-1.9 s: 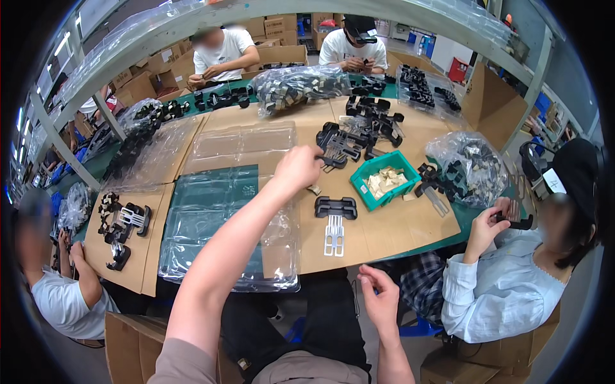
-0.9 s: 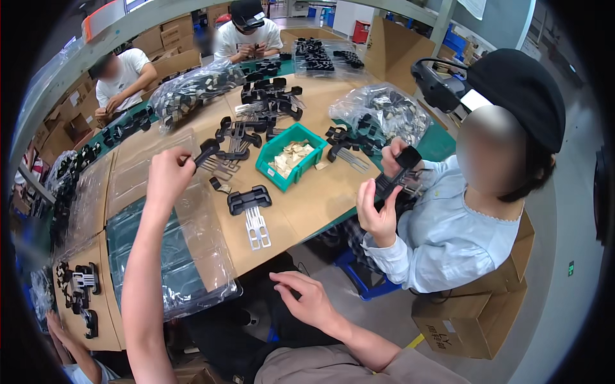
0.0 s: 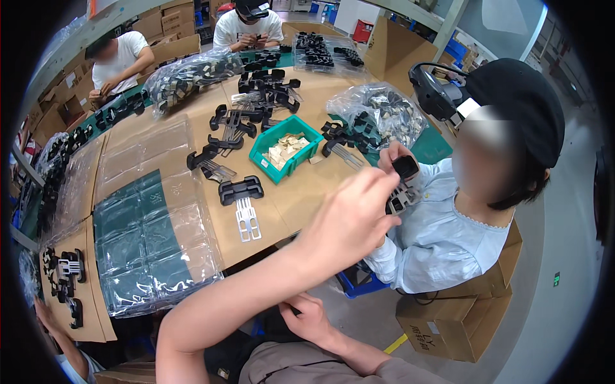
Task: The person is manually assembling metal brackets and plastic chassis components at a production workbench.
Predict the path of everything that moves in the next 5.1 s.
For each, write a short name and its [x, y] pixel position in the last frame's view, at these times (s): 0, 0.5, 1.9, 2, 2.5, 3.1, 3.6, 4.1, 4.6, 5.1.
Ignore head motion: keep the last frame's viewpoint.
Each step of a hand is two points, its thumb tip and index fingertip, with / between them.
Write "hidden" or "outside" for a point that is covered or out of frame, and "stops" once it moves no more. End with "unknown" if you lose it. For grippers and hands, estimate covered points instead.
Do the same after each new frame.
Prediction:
black plastic clamp with slotted metal bracket: [400, 187] [382, 216] [289, 332] [286, 338] [272, 333] [272, 326] [267, 339] stops
left hand: [382, 212]/[396, 180] [362, 248]/[369, 233] [262, 364]/[253, 350] [263, 371]/[247, 346] [261, 359]/[182, 281] [271, 350]/[232, 302] [280, 365]/[253, 328] [279, 370]/[255, 334] [286, 374]/[272, 346] [294, 376]/[269, 344]
right hand: [284, 305]/[275, 296] [316, 307]/[313, 298] [289, 331]/[298, 306] [286, 334]/[299, 316] [351, 244]/[312, 238] [342, 231]/[296, 234] [275, 315]/[264, 293] [273, 318]/[264, 301] stops

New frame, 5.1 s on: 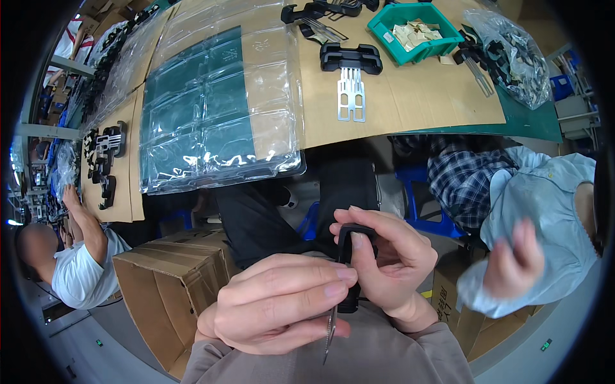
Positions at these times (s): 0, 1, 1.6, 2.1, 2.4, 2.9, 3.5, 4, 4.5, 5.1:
black plastic clamp with slotted metal bracket: [346, 271] [340, 263] [349, 260] [350, 263] [349, 267] [353, 267] [320, 253] [304, 261] [297, 265] [294, 265]
left hand: [347, 331]/[348, 288] [346, 319]/[339, 251] [361, 312]/[331, 225] [361, 313]/[334, 226] [362, 313]/[338, 244] [378, 314]/[378, 306] [334, 291]/[278, 216] [296, 255]/[257, 177] [282, 258]/[258, 173] [285, 265]/[253, 179]
right hand: [355, 240]/[352, 209] [360, 243]/[348, 208] [398, 217]/[348, 212] [385, 228]/[347, 208] [366, 245]/[339, 203] [352, 250]/[331, 213] [350, 250]/[331, 210] [327, 257]/[319, 236] [325, 260]/[315, 250] [321, 260]/[313, 252]

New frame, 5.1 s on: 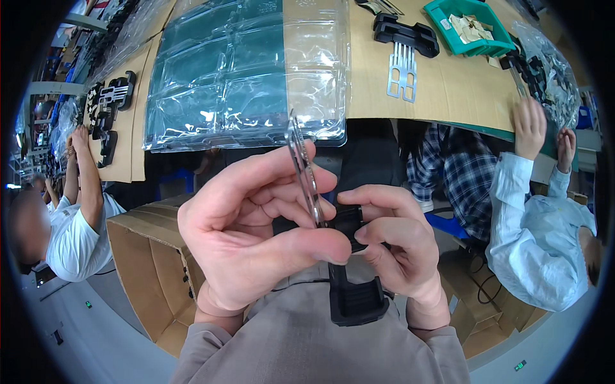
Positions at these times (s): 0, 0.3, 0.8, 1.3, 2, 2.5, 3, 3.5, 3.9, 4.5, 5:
black plastic clamp with slotted metal bracket: [336, 250] [338, 251] [374, 233] [373, 247] [367, 250] [370, 248] [374, 252] [379, 253] [376, 253] [380, 242] [386, 237]
left hand: [354, 254]/[296, 138] [370, 242]/[308, 130] [359, 284]/[299, 244] [322, 227]/[336, 194] [334, 228]/[345, 214] [334, 227]/[345, 214] [337, 226]/[352, 210] [340, 228]/[358, 211] [341, 229]/[358, 210] [342, 227]/[358, 208] [329, 232]/[346, 187]
right hand: [356, 243]/[352, 234] [354, 236]/[344, 223] [358, 235]/[382, 163] [366, 252]/[365, 172] [357, 250]/[353, 176] [357, 251]/[354, 175] [360, 252]/[357, 180] [365, 250]/[364, 181] [363, 246]/[360, 177] [364, 253]/[353, 180] [369, 240]/[366, 172]

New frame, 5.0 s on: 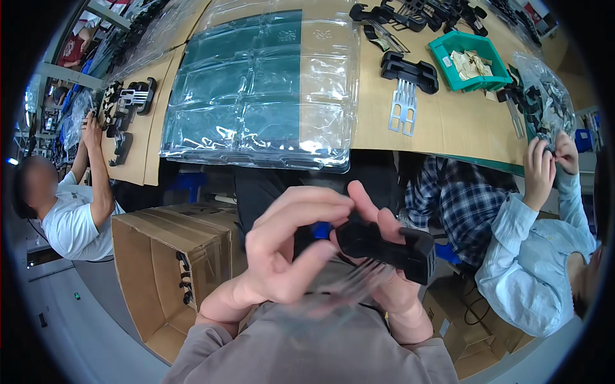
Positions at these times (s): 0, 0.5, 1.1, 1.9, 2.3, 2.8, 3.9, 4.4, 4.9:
black plastic clamp with slotted metal bracket: [377, 257] [366, 241] [385, 251] [383, 252] [383, 254] [384, 253] [408, 242] [407, 252] [412, 258]
left hand: [328, 250]/[346, 213] [337, 238]/[333, 185] [346, 248]/[345, 217] [345, 247]/[345, 218] [348, 246]/[348, 217] [351, 247]/[350, 215] [369, 216]/[381, 220] [369, 226]/[381, 228] [369, 229]/[383, 227]
right hand: [362, 259]/[363, 202] [357, 240]/[404, 192] [355, 250]/[409, 201] [350, 258]/[408, 204] [353, 258]/[409, 230] [353, 257]/[412, 229] [384, 239]/[390, 193] [387, 243]/[392, 198] [392, 243]/[396, 197]

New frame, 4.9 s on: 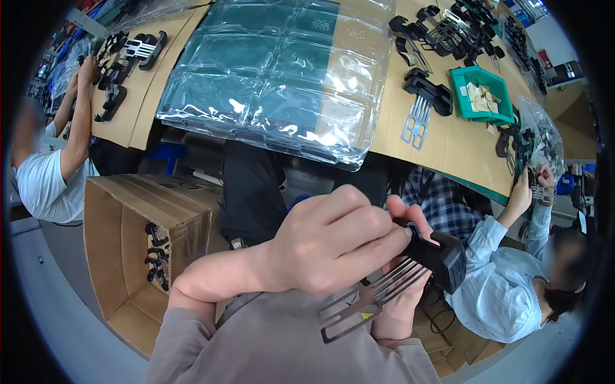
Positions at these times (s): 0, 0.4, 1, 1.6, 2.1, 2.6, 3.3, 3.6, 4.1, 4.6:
black plastic clamp with slotted metal bracket: [417, 259] [422, 258] [426, 256] [421, 262] [396, 243] [377, 229] [413, 224] [417, 225] [419, 224] [418, 231]
left hand: [383, 228]/[399, 228] [387, 233]/[402, 238] [389, 238]/[407, 238] [387, 240]/[400, 241] [368, 219]/[387, 213] [365, 221]/[381, 208] [376, 221]/[390, 213] stops
right hand: [397, 244]/[405, 202] [395, 243]/[398, 198] [399, 240]/[398, 200] [393, 240]/[395, 208] [376, 235]/[385, 193] [368, 234]/[379, 201] [406, 233]/[391, 199] [396, 238]/[393, 201] [391, 239]/[392, 195] [389, 240]/[392, 198]

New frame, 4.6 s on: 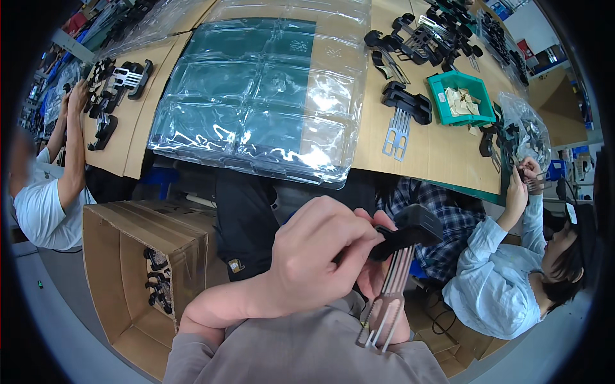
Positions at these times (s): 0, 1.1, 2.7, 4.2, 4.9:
black plastic clamp with slotted metal bracket: [404, 242] [349, 234] [336, 212] [325, 210] [318, 215]
left hand: [363, 238]/[372, 232] [341, 239]/[351, 224] [331, 219]/[338, 218] [338, 227]/[347, 223] [337, 238]/[346, 238]
right hand: [377, 252]/[377, 212] [348, 247]/[363, 243] [333, 238]/[348, 207] [350, 241]/[360, 202] [349, 245]/[357, 205]

